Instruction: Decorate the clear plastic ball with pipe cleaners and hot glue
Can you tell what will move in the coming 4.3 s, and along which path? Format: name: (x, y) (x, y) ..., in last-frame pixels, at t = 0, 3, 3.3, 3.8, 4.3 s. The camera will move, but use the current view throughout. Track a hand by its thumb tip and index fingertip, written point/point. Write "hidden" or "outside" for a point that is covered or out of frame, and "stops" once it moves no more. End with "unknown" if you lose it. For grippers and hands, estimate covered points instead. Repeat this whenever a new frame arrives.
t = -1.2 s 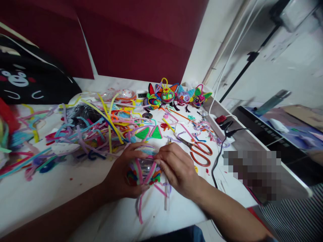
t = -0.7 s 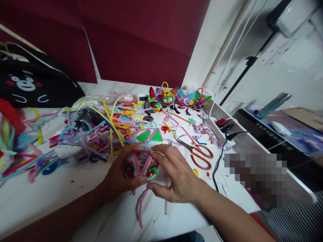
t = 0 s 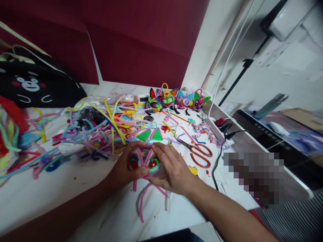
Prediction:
right hand: (146, 178)/(150, 149) (150, 170)/(150, 153) (150, 179)/(152, 151) stops

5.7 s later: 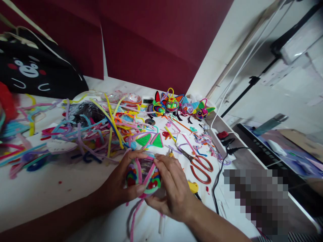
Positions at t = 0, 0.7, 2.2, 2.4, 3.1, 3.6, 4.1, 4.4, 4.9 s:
short yellow pipe cleaner: (171, 134) (171, 134) (171, 134) (171, 134) (170, 124) (177, 118) (162, 169) (160, 169) (160, 171)
left hand: (145, 187)/(145, 158) (144, 189)/(145, 159) (139, 178)/(140, 154) (138, 177)/(140, 154) (139, 179)/(141, 155) (141, 179)/(143, 156) (145, 186)/(148, 161) (145, 188)/(147, 160) (147, 190)/(149, 166)
right hand: (146, 196)/(153, 161) (146, 195)/(154, 162) (178, 157)/(171, 154) (181, 137)/(178, 141) (169, 129)/(170, 126) (176, 126)/(178, 127) (174, 176)/(166, 177) (173, 175)/(165, 177) (171, 175)/(166, 181)

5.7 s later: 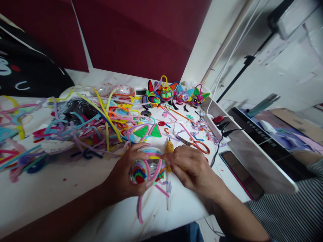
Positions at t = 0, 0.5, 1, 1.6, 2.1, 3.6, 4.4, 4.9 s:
short yellow pipe cleaner: (157, 158) (156, 158) (156, 159) (171, 163) (173, 160) (169, 171) (164, 176) (156, 179)
left hand: (148, 177)/(148, 159) (148, 178)/(148, 160) (149, 177)/(148, 161) (150, 179)/(149, 160) (148, 177)/(147, 157) (150, 182)/(152, 161) (151, 186)/(153, 164) (151, 183)/(153, 164)
right hand: (171, 164)/(160, 163) (170, 166)/(159, 165) (167, 168)/(160, 167) (170, 170)/(160, 165) (179, 169)/(166, 163) (169, 170)/(164, 170) (166, 171)/(166, 171) (161, 170)/(167, 172)

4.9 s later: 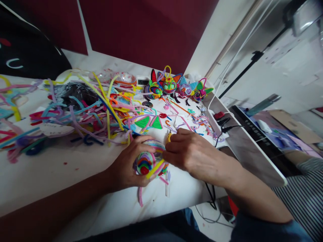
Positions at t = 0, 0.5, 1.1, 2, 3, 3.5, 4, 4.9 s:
short yellow pipe cleaner: (158, 166) (156, 170) (158, 170) (158, 169) (160, 163) (161, 161) (161, 160) (162, 154)
left hand: (151, 171)/(154, 153) (154, 171)/(156, 154) (151, 169)/(155, 152) (150, 167)/(153, 153) (150, 163)/(153, 149) (151, 164)/(153, 148) (153, 163)/(153, 150) (149, 163)/(152, 149)
right hand: (162, 159)/(168, 161) (165, 153)/(166, 158) (167, 157)/(165, 163) (167, 164)/(162, 162) (161, 174)/(158, 167) (165, 176)/(156, 165) (162, 174)/(156, 167) (159, 163)/(156, 166)

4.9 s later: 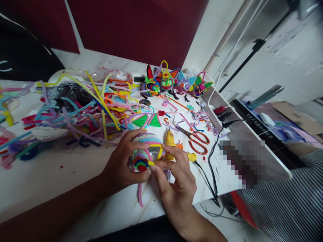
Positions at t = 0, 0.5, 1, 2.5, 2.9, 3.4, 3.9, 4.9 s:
short yellow pipe cleaner: (160, 153) (160, 152) (162, 151) (161, 154) (162, 154) (162, 162) (180, 139) (178, 149)
left hand: (147, 163)/(149, 149) (146, 161)/(148, 147) (145, 162)/(146, 144) (147, 160)/(148, 145) (146, 159)/(147, 142) (148, 162)/(146, 139) (147, 160)/(144, 135) (146, 161)/(143, 134)
right hand: (157, 163)/(153, 166) (155, 160)/(152, 166) (155, 160)/(152, 167) (152, 157)/(156, 150) (152, 157)/(157, 151) (163, 161)/(162, 154) (180, 150)/(170, 148) (176, 148)/(168, 146)

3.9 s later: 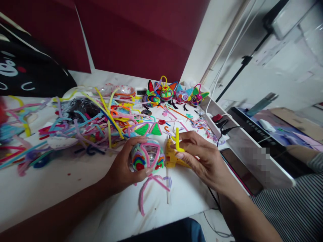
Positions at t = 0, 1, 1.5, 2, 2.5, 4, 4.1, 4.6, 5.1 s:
clear plastic ball decorated with pipe cleaners: (146, 156) (146, 157) (146, 157) (147, 156) (149, 157) (146, 155) (144, 152) (140, 146) (140, 146)
short yellow pipe cleaner: (178, 145) (176, 153) (176, 162) (170, 173) (173, 170) (169, 178) (169, 182) (139, 179) (139, 179)
left hand: (148, 167)/(146, 143) (147, 168)/(145, 142) (149, 167)/(146, 140) (152, 172)/(147, 140) (140, 149)/(146, 137) (142, 148)/(143, 137) (140, 145)/(142, 135) (137, 140)/(135, 129) (135, 141)/(134, 130)
right hand: (178, 155)/(169, 153) (174, 153)/(167, 152) (180, 159)/(175, 156) (162, 176)/(161, 173) (166, 168)/(166, 166) (164, 172)/(159, 174) (163, 176)/(157, 178) (168, 170)/(161, 173) (192, 153)/(191, 161)

